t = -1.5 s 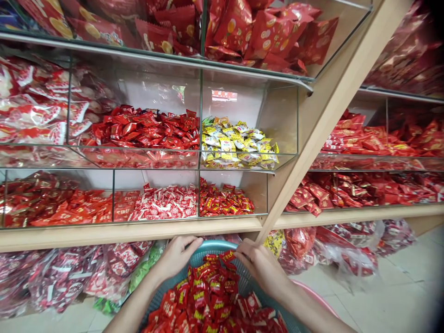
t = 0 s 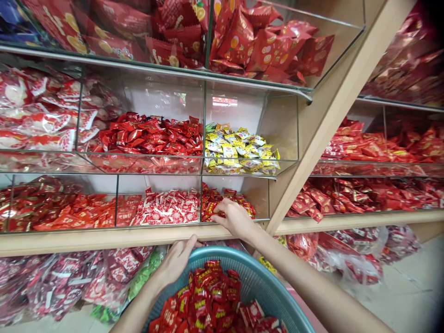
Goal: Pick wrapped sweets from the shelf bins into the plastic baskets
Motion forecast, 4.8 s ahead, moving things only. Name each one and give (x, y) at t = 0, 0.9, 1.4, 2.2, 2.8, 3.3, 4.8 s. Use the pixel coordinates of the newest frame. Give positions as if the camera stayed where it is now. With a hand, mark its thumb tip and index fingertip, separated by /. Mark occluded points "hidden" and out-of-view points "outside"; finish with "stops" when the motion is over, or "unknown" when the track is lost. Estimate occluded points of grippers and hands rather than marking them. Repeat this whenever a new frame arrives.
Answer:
red and yellow wrapped sweet: hidden (228, 223) (226, 255) hidden hidden hidden hidden
red and yellow wrapped sweet: hidden hidden hidden hidden hidden (223, 198) (248, 288)
right hand: (214, 215)/(215, 215) (237, 217)/(238, 223) (232, 245)/(234, 253) (229, 234)/(227, 238) (208, 206)/(214, 205) (220, 202)/(222, 199) (256, 292)/(247, 291)

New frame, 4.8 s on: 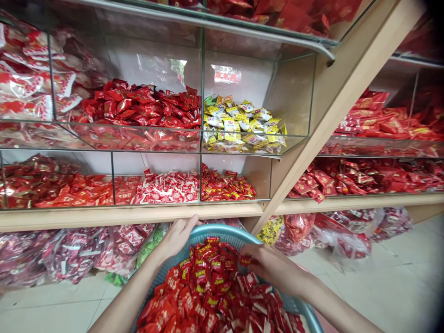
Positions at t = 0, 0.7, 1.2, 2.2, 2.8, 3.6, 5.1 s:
red and yellow wrapped sweet: hidden hidden hidden (243, 188) (220, 216) (243, 257) (243, 257)
right hand: (252, 263)/(243, 262) (250, 247)/(243, 247) (242, 191)/(245, 193) (240, 187)/(238, 190) (226, 205)/(225, 211) (244, 242)/(239, 246) (228, 190)/(235, 196)

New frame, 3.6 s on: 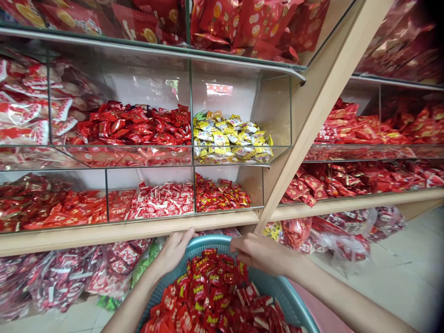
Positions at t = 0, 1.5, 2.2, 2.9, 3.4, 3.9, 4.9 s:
red and yellow wrapped sweet: hidden hidden (233, 203) (222, 242) (227, 248) hidden hidden
left hand: (194, 229)/(201, 235) (193, 230)/(199, 243) (194, 230)/(200, 241) (197, 232)/(204, 241) (197, 234)/(201, 244) (196, 234)/(200, 246) (196, 233)/(196, 247)
right hand: (240, 253)/(236, 257) (223, 200)/(230, 205) (240, 199)/(238, 204) (230, 232)/(230, 239) (231, 241)/(228, 247) (225, 244)/(221, 243) (217, 206)/(217, 207)

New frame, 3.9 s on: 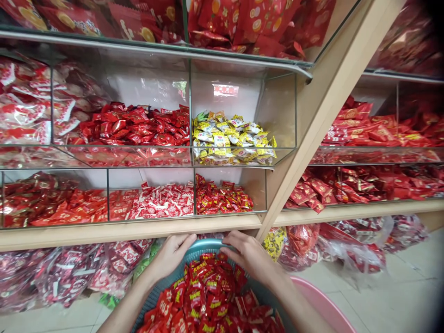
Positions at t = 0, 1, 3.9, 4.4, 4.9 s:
right hand: (224, 249)/(221, 247) (218, 209)/(218, 210) (238, 206)/(239, 207) (240, 198)/(239, 203) (243, 209)/(245, 216)

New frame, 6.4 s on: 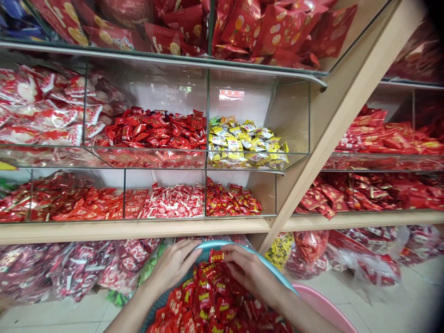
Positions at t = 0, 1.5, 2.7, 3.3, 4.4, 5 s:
red and yellow wrapped sweet: hidden (231, 199) (240, 270) (235, 274) hidden hidden
right hand: (231, 265)/(220, 265) (235, 195)/(233, 199) (243, 264)/(235, 264) (236, 267)/(242, 265) (224, 278)/(229, 273) (234, 205)/(235, 206)

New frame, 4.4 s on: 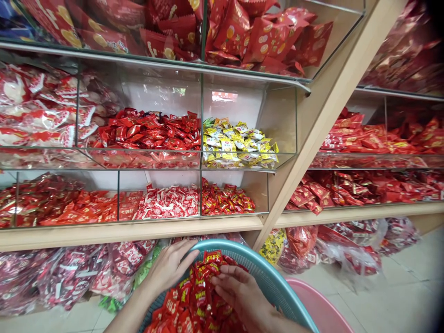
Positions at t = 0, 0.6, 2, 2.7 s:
right hand: (220, 275)/(225, 270) (228, 204)/(230, 205) (221, 209)/(220, 208) (215, 214)/(218, 208)

